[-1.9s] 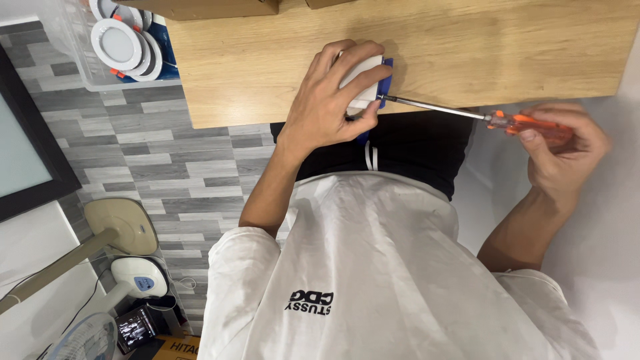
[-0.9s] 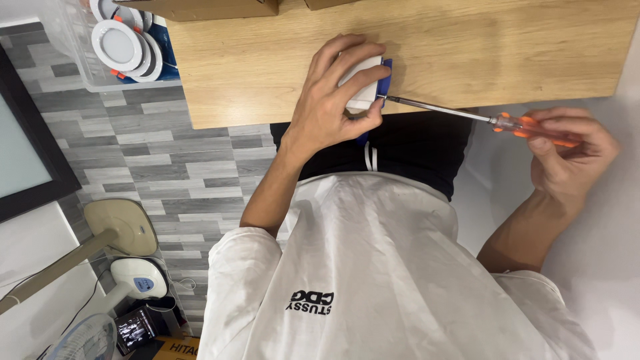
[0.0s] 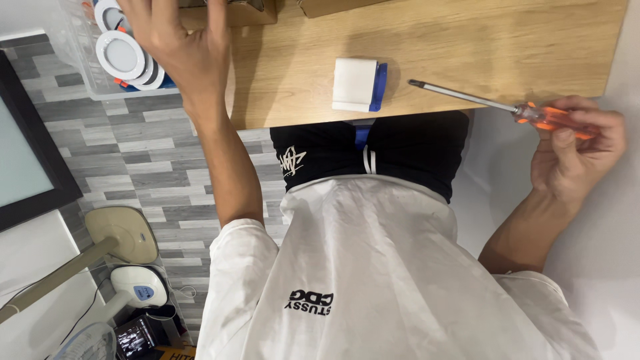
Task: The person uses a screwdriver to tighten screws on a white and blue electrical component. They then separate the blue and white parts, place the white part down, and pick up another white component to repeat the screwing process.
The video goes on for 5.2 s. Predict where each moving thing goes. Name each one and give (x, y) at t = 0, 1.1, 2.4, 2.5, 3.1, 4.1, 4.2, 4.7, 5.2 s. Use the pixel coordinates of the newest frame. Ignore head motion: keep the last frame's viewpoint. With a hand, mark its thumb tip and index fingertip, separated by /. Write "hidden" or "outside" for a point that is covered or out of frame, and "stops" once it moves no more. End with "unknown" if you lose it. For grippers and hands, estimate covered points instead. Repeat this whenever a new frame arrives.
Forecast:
orange-handled screwdriver: (505, 107) (498, 117) (479, 117) stops
right hand: (563, 132)/(574, 119) (586, 127)/(572, 112) (523, 125)/(531, 114) (518, 132)/(534, 120) (527, 124)/(530, 113) (514, 137)/(525, 117) (532, 128)/(513, 113) (510, 138)/(528, 116) (515, 131)/(529, 119)

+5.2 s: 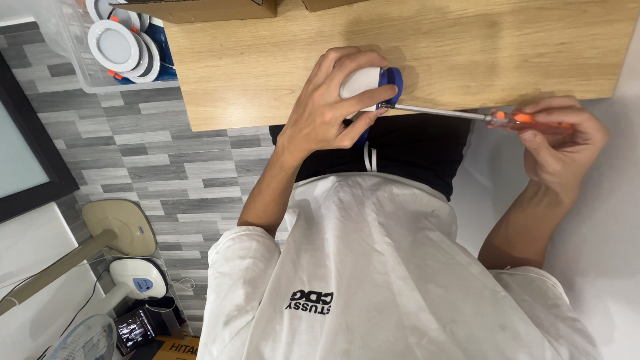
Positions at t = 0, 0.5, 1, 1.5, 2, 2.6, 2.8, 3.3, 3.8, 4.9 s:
orange-handled screwdriver: (481, 117) (478, 120) (477, 117) (480, 112) (481, 111) (488, 113) (489, 118) (478, 120) (486, 117) (520, 88)
left hand: (379, 103)/(394, 91) (379, 102)/(394, 91) (380, 102)/(395, 91) (380, 104)/(392, 91) (373, 106)/(386, 94) (375, 108)/(384, 94) (369, 108)/(380, 97) (371, 107)/(382, 98) (391, 101)/(394, 92) (375, 98)/(363, 50)
right hand: (521, 130)/(536, 118) (530, 121)/(528, 110) (539, 124)/(524, 109) (524, 127)/(541, 117) (537, 115)/(540, 107) (552, 114)/(546, 111) (543, 131)/(555, 122) (543, 125)/(538, 117) (545, 134)/(546, 124) (581, 124)/(583, 104)

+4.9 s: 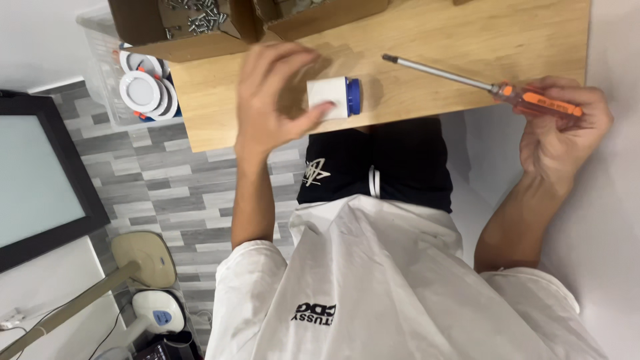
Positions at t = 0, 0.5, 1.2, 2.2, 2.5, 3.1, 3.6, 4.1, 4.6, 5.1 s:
orange-handled screwdriver: (484, 86) (472, 95) (470, 101) (462, 97) (458, 105) (458, 102) (460, 96) (464, 99) (461, 98) (459, 103)
white and blue electrical socket: (334, 98) (335, 86) (330, 82) (337, 80) stops
left hand: (330, 99)/(314, 57) (363, 105)/(349, 69) (352, 99)/(350, 84) (354, 94)/(358, 80) (354, 94)/(358, 81) (353, 94)/(358, 83) (351, 95)/(356, 84) stops
right hand: (546, 112)/(550, 95) (545, 94)/(548, 87) (537, 99)/(544, 91) (499, 111)/(522, 98) (510, 87)/(502, 92) (514, 84)/(498, 89) (500, 105)/(517, 87) (504, 105)/(523, 89) (505, 90)/(511, 83) (517, 77)/(506, 85)

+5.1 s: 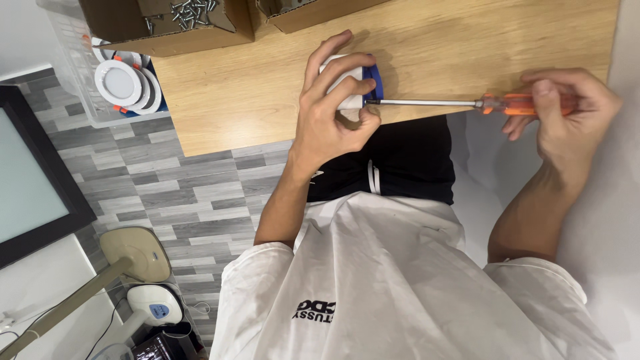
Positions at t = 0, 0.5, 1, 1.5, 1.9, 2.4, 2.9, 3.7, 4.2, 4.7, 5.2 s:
orange-handled screwdriver: (476, 103) (477, 98) (482, 93) (481, 96) (482, 97) (480, 100) (486, 96) (517, 56) (498, 25) (475, 33) (468, 34)
left hand: (363, 102)/(371, 93) (363, 102)/(370, 92) (364, 102)/(371, 91) (365, 103)/(370, 93) (364, 102)/(371, 92) (366, 103)/(371, 93) (371, 101)/(372, 92) (292, 63)/(289, 58) (236, 37)/(228, 48) (380, 115)/(384, 55) (379, 108)/(365, 58)
right hand: (542, 77)/(527, 84) (533, 98)/(538, 74) (526, 106)/(556, 79) (531, 98)/(558, 74) (540, 85)/(546, 73) (563, 75)/(534, 70) (546, 98)/(556, 88) (586, 66)/(592, 66) (549, 32)/(557, 28) (513, 43)/(525, 36) (502, 44)/(509, 41)

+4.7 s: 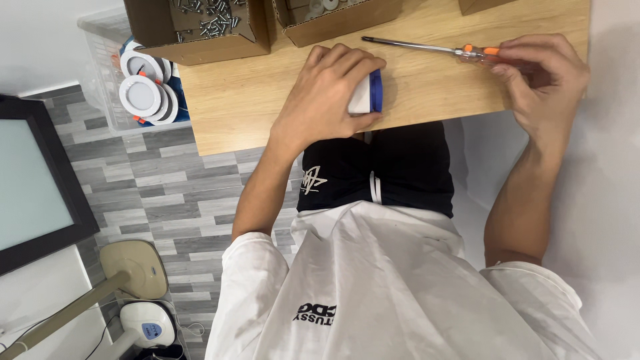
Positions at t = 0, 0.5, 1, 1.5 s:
white and blue electrical socket: (360, 92) (355, 87) (353, 82) (401, 106)
left hand: (377, 120)/(380, 66) (375, 108)/(363, 63) (368, 103)/(369, 65) (414, 141)/(418, 95)
right hand: (493, 60)/(502, 53) (484, 61)/(489, 57) (483, 62)/(492, 54) (436, 90)/(421, 77)

